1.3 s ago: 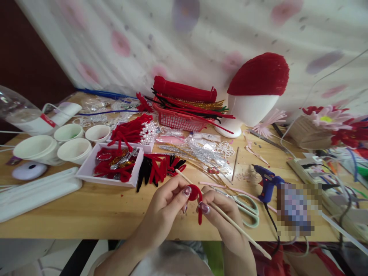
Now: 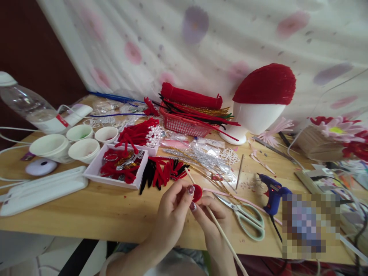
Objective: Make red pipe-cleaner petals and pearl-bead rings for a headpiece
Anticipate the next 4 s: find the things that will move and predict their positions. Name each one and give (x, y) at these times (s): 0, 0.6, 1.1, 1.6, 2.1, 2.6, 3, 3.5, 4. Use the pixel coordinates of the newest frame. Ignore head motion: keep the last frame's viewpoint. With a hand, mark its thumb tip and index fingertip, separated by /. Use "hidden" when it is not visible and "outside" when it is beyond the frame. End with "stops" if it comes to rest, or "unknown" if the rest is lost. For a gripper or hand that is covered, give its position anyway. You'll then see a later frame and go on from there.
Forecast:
long wooden stick: (216, 222) (213, 222) (212, 221) (210, 222) (211, 214) (221, 225) (213, 210) (211, 211) (210, 213)
red pipe-cleaner coil: (196, 192) (195, 194) (194, 194) (192, 192) (193, 193) (190, 202) (187, 199) (188, 192) (189, 191)
red pipe-cleaner coil: (198, 193) (196, 195) (196, 195) (193, 193) (195, 193) (194, 204) (193, 201) (192, 195) (192, 192)
left hand: (195, 187)/(196, 197) (194, 186)/(192, 196) (192, 186)/(193, 194) (187, 184)/(189, 195) (191, 189)/(192, 190) (190, 203)/(192, 204) (189, 200)/(190, 200) (190, 193)/(187, 191) (194, 188)/(191, 186)
right hand: (189, 204)/(191, 208) (188, 207)/(188, 210) (190, 206)/(190, 211) (187, 206)/(188, 212) (193, 202)/(194, 208) (192, 214)/(197, 222) (198, 212)/(201, 219) (193, 205)/(193, 213) (188, 202)/(189, 207)

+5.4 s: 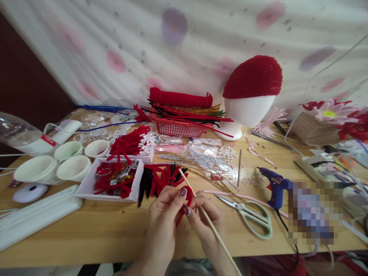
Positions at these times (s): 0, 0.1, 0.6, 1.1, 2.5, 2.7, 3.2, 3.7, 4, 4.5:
long wooden stick: (210, 222) (209, 224) (208, 224) (205, 228) (207, 227) (208, 228) (209, 229) (211, 228) (214, 228) (212, 223)
red pipe-cleaner coil: (187, 195) (187, 196) (184, 196) (182, 197) (184, 203) (185, 203) stops
red pipe-cleaner coil: (189, 196) (189, 196) (186, 197) (184, 198) (187, 204) stops
left hand: (191, 193)/(187, 199) (191, 193)/(187, 200) (186, 193)/(184, 197) (185, 196)/(181, 198) (185, 202)/(184, 192) (186, 204)/(186, 196) (188, 204)/(186, 198) (187, 201)/(185, 197) (188, 202)/(188, 201) (186, 204)/(185, 204)
right hand: (184, 207)/(187, 215) (184, 207)/(186, 215) (184, 207)/(185, 216) (181, 209)/(182, 217) (186, 213)/(190, 224) (187, 215)/(190, 224) (188, 215)/(191, 225) (189, 212)/(191, 223) (192, 214)/(195, 224) (193, 209)/(191, 213)

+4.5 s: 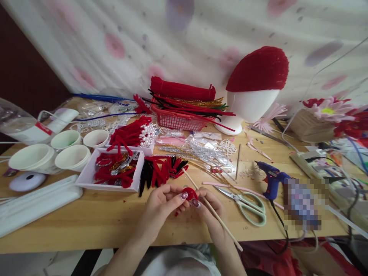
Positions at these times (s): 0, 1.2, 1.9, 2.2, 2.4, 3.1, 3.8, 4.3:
long wooden stick: (213, 211) (215, 213) (217, 218) (218, 217) (217, 216) (220, 214) (219, 223) (221, 221)
left hand: (188, 193)/(187, 193) (190, 197)/(191, 200) (191, 194)/(189, 195) (189, 192)/(186, 192) (188, 190)/(185, 191) (187, 196)/(194, 182) (183, 194)/(190, 185) (186, 196)/(183, 181)
right hand: (194, 199)/(193, 202) (193, 204)/(193, 210) (193, 202)/(192, 207) (192, 204)/(191, 201) (190, 203)/(191, 201) (199, 196)/(196, 204) (194, 200)/(191, 208) (197, 199)/(194, 205)

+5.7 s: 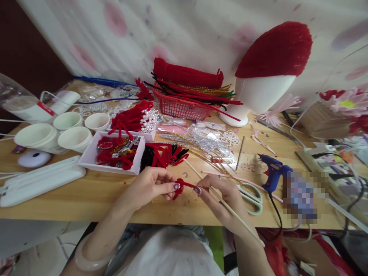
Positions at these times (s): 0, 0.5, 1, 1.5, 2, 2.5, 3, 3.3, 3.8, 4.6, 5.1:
long wooden stick: (224, 203) (218, 206) (212, 201) (210, 199) (206, 201) (209, 204) (211, 199) (212, 201) (218, 206) (217, 204) (222, 215)
red pipe-cleaner coil: (179, 186) (184, 177) (189, 175) (189, 175) (186, 177) (186, 175) (187, 179) (188, 181) (187, 190) stops
red pipe-cleaner coil: (181, 185) (187, 177) (191, 176) (191, 176) (188, 177) (188, 176) (189, 179) (190, 181) (191, 191) stops
left hand: (181, 189)/(179, 188) (186, 174)/(184, 174) (190, 170)/(186, 170) (191, 171)/(187, 172) (190, 172)/(185, 172) (188, 170)/(186, 172) (188, 175)/(184, 175) (187, 178)/(186, 179) (184, 185)/(192, 186) stops
right hand: (197, 187)/(199, 197) (194, 187)/(193, 197) (187, 186)/(187, 189) (187, 184)/(188, 190) (185, 186)/(186, 193) (186, 187)/(187, 194) (189, 188)/(189, 187) (188, 188)/(189, 188) (190, 195)/(193, 199) (190, 191)/(191, 196) (193, 190)/(192, 195)

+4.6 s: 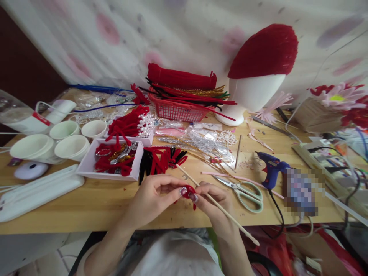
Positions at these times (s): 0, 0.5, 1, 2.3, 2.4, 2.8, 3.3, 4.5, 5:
long wooden stick: (217, 205) (222, 215) (222, 206) (207, 211) (231, 209) (235, 218) (228, 206) (232, 202) (250, 224)
red pipe-cleaner coil: (187, 192) (190, 190) (187, 182) (184, 178) (182, 178) (183, 183) (183, 185) (186, 191) (188, 191)
red pipe-cleaner coil: (191, 192) (193, 190) (190, 182) (185, 179) (184, 179) (185, 183) (184, 185) (188, 192) (190, 192)
left hand: (185, 189)/(191, 186) (182, 188)/(190, 186) (189, 182)/(186, 181) (183, 174)/(185, 182) (180, 173)/(183, 181) (184, 177)/(184, 186) (183, 179)/(184, 190) (190, 184)/(186, 193) (191, 185)/(186, 192)
right hand: (190, 193)/(192, 198) (193, 192)/(192, 197) (191, 190)/(201, 193) (191, 200)/(193, 207) (245, 205)/(217, 203) (225, 207)/(226, 200) (226, 203)/(224, 204) (227, 202)/(227, 203) (237, 219)/(229, 221)

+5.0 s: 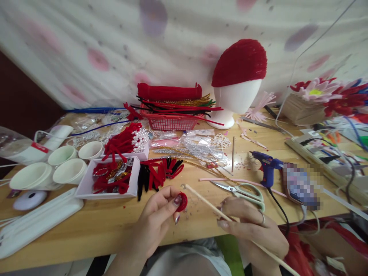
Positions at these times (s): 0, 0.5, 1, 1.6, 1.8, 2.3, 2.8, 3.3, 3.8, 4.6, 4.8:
long wooden stick: (239, 228) (197, 192) stops
red pipe-cleaner coil: (181, 202) (181, 191) (181, 197) (175, 197) (166, 202) (167, 199) (167, 200) (179, 199) (176, 196) (170, 211) (169, 208)
red pipe-cleaner coil: (183, 202) (184, 192) (187, 197) (180, 198) (178, 197) (177, 197) (177, 197) (187, 200) (186, 194) (192, 208) (193, 202)
left hand: (183, 196)/(181, 203) (182, 186)/(179, 189) (187, 199)/(191, 197) (173, 191)/(176, 196) (164, 196)/(171, 202) (159, 193)/(166, 194) (162, 201)/(169, 198) (179, 202)/(189, 195) (174, 198)/(179, 197) (167, 216)/(171, 207) (166, 212)/(170, 209)
right hand: (228, 225)/(220, 228) (222, 189)/(217, 179) (189, 201)/(188, 206) (185, 193)/(179, 200) (188, 194)/(181, 196) (191, 193)/(179, 192) (186, 194)/(178, 199) (189, 198)/(184, 188) (193, 193)/(184, 194) (196, 213)/(192, 206) (195, 204)/(189, 204)

